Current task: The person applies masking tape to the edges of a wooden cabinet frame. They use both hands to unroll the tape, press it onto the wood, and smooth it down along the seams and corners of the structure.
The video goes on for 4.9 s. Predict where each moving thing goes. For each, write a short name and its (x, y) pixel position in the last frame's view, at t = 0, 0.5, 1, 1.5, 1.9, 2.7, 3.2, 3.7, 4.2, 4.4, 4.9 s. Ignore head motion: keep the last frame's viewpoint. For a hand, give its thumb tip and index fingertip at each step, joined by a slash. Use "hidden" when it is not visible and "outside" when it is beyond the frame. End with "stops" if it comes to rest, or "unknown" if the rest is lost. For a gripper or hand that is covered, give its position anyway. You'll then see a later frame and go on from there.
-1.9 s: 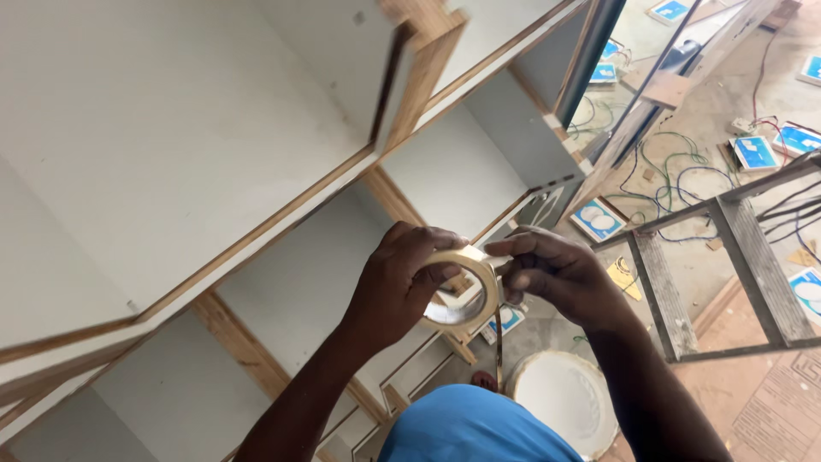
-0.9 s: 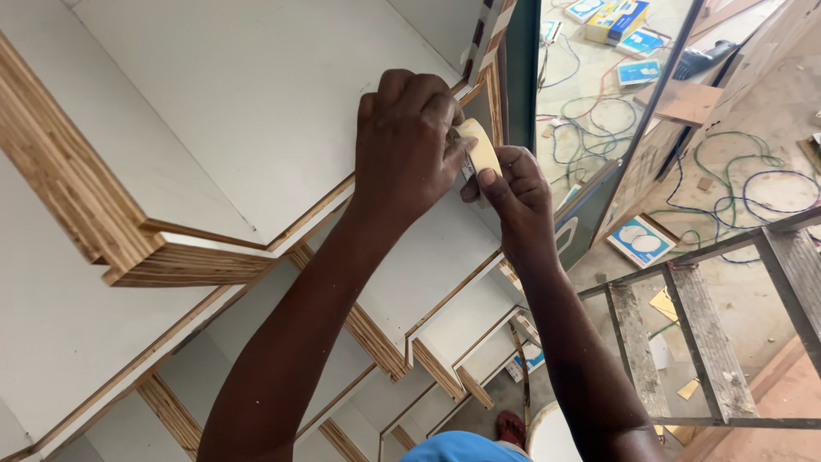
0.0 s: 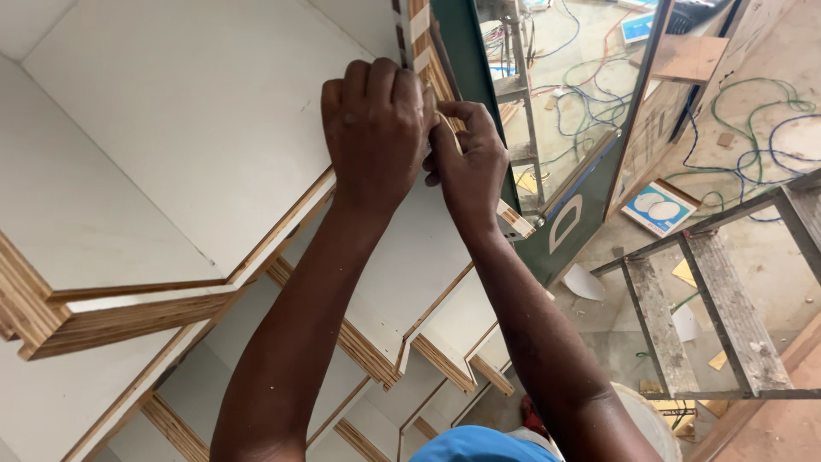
left hand: (425, 86)/(406, 92) (409, 95)/(411, 105) (422, 86)/(411, 101) (423, 84)/(411, 102) (417, 94)/(416, 97) (440, 75)/(402, 63) (425, 91)/(399, 73) (425, 89)/(387, 64) (423, 82)/(394, 67) (415, 74)/(400, 78) (408, 72)/(403, 63)
right hand: (437, 123)/(443, 109) (428, 111)/(443, 133) (429, 110)/(444, 131) (432, 114)/(445, 133) (427, 108)/(445, 127) (431, 107)/(446, 129) (433, 109)/(444, 126) (425, 112)/(437, 138) (427, 107)/(433, 141) (426, 107)/(434, 139) (425, 121)/(430, 128)

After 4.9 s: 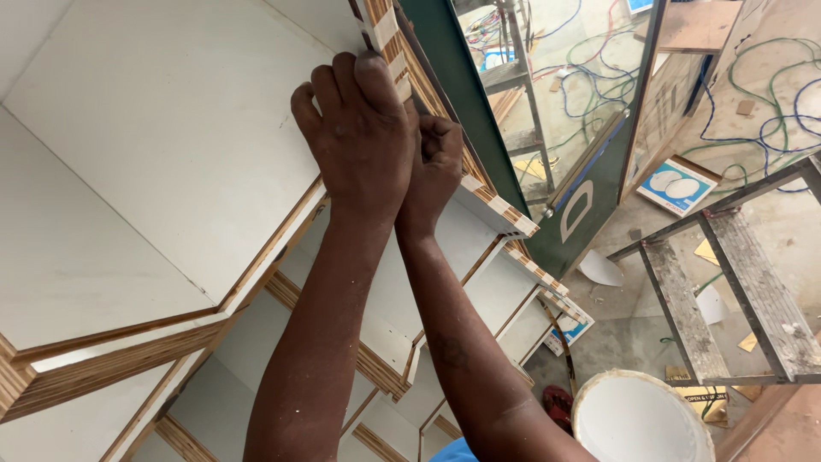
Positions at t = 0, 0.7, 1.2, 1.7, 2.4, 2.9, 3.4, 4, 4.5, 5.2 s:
roll of beige masking tape: hidden hidden hidden (413, 185) (408, 130) (415, 132) (428, 105) (444, 194) (453, 211) (422, 140)
left hand: (383, 74)/(374, 68) (365, 62)/(368, 61) (364, 55)/(362, 55) (367, 52)/(364, 49) (399, 49)/(327, 20) (408, 57)/(346, 27) (426, 45)/(363, 39) (412, 177)/(382, 146) (421, 169)/(417, 138) (381, 87)/(379, 89)
right hand: (410, 122)/(417, 128) (407, 100)/(386, 102) (393, 105)/(377, 109) (391, 183)/(397, 157) (414, 131)/(428, 77) (423, 122)/(444, 73) (428, 114)/(445, 66) (434, 212)/(438, 145) (440, 232)/(437, 145) (426, 135)/(424, 104)

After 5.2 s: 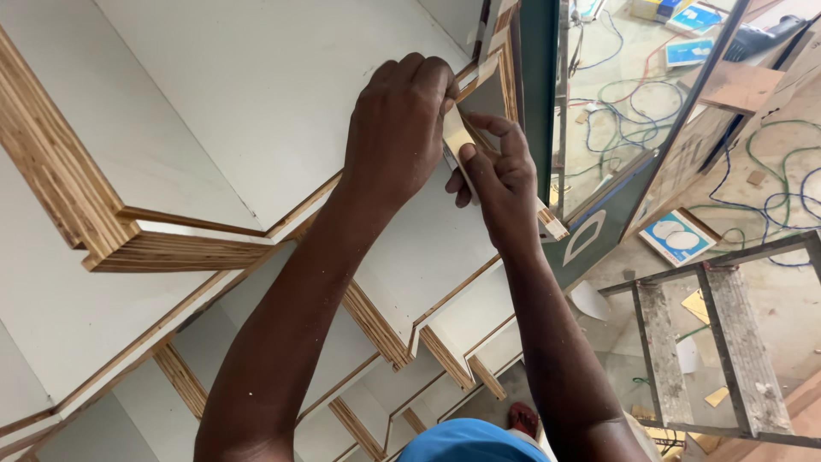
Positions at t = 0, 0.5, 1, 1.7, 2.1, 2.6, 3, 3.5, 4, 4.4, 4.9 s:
roll of beige masking tape: (462, 149) (452, 147) (450, 141) (437, 148) (445, 144) (443, 167) (442, 184) (440, 204) (452, 243) (442, 243) (447, 198)
left hand: (444, 94)/(443, 95) (446, 88)/(441, 87) (441, 85)/(439, 84) (429, 87)/(428, 75) (449, 87)/(438, 79) (442, 84)/(449, 104) (448, 85)/(454, 103) (453, 79)/(460, 83) (444, 241)/(425, 208) (429, 229)/(417, 226) (417, 178)/(417, 165)
right hand: (468, 145)/(472, 119) (460, 121)/(446, 120) (454, 117)/(439, 122) (437, 102)/(424, 105) (439, 106)/(429, 104) (422, 122)/(428, 107) (420, 133)/(416, 113) (443, 155)/(426, 146) (443, 265)/(441, 224) (428, 269)/(431, 197) (441, 209)/(452, 160)

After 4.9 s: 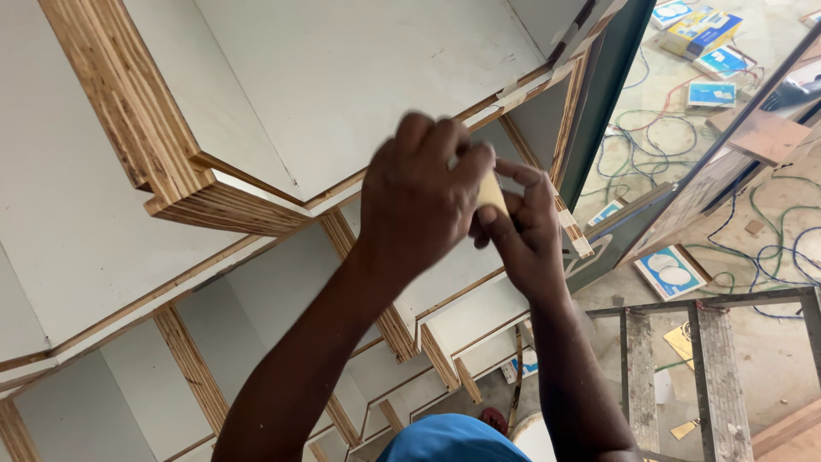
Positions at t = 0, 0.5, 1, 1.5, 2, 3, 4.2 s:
roll of beige masking tape: (489, 195) (480, 152) (475, 147) (475, 145) (472, 153) hidden (455, 235)
left hand: (467, 169)/(471, 155) (474, 104)/(460, 108) (474, 95)/(462, 99) (474, 92)/(459, 93) (476, 96)/(457, 92) (467, 99)/(467, 114) (446, 234)/(430, 230)
right hand: (483, 204)/(499, 159) (485, 149)/(489, 128) (483, 142)/(482, 126) (481, 139)/(484, 123) (476, 126)/(470, 117) (452, 127)/(458, 149) (444, 263)/(454, 210)

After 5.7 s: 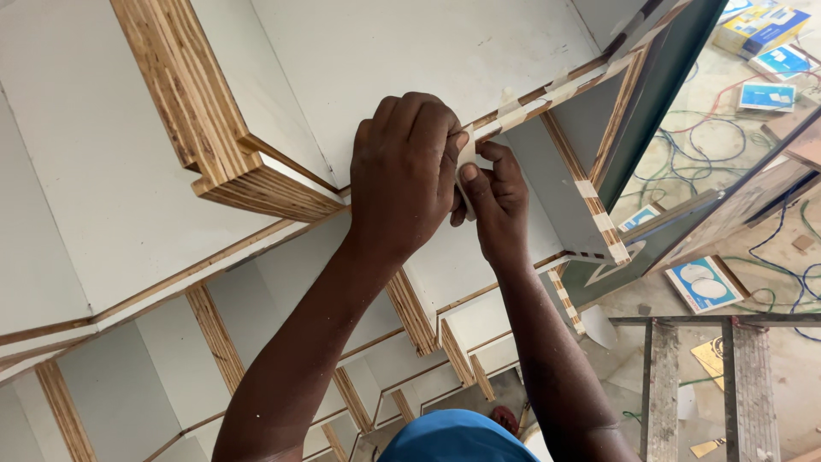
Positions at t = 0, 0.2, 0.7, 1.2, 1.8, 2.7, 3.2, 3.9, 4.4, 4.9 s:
roll of beige masking tape: (467, 177) (464, 184) hidden hidden (462, 178) hidden hidden (559, 208) (586, 159) (582, 148)
left hand: (463, 134)/(449, 138) (463, 126)/(451, 129) (467, 129)/(447, 131) (469, 128)/(444, 122) (453, 98)/(435, 96) (466, 146)/(465, 157) (459, 146)/(460, 151) (443, 168)/(477, 119) (427, 357)/(427, 328) (412, 379)/(408, 344)
right hand: (470, 166)/(468, 150) (466, 155)/(465, 139) (461, 142)/(457, 149) (460, 137)/(453, 148) (459, 138)/(452, 138) (435, 159)/(438, 152) (435, 162)/(438, 154) (523, 211)/(552, 190) (532, 160)/(575, 133) (541, 158)/(593, 119)

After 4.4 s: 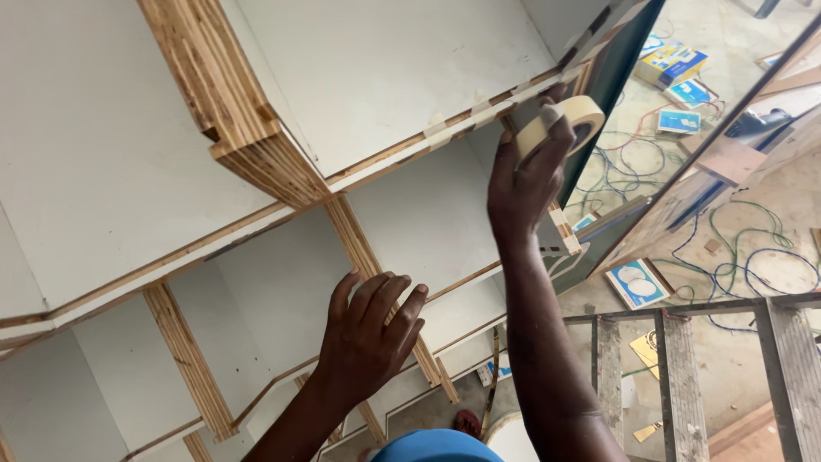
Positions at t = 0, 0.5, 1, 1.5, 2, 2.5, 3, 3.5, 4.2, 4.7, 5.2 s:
roll of beige masking tape: (561, 131) (557, 120) (553, 123) (549, 115) (555, 115) (558, 118) (561, 103) (587, 95) (611, 177) (557, 192) (553, 191)
left hand: (421, 318)/(423, 285) (407, 343)/(403, 307) (526, 98)/(520, 70) (543, 62)/(531, 67) (539, 73)/(542, 57) (535, 75)/(531, 69) (536, 72)/(531, 65) (549, 64)/(539, 20) (572, 58)/(535, 29) (536, 78)/(527, 29) (539, 68)/(522, 26)
right hand: (512, 134)/(550, 107) (521, 131)/(566, 94) (519, 125)/(562, 99) (510, 131)/(550, 99) (502, 127)/(550, 100) (504, 127)/(550, 100) (522, 116)/(569, 79) (564, 105)/(601, 57) (588, 182)/(618, 150) (535, 195)/(564, 166) (529, 198)/(561, 167)

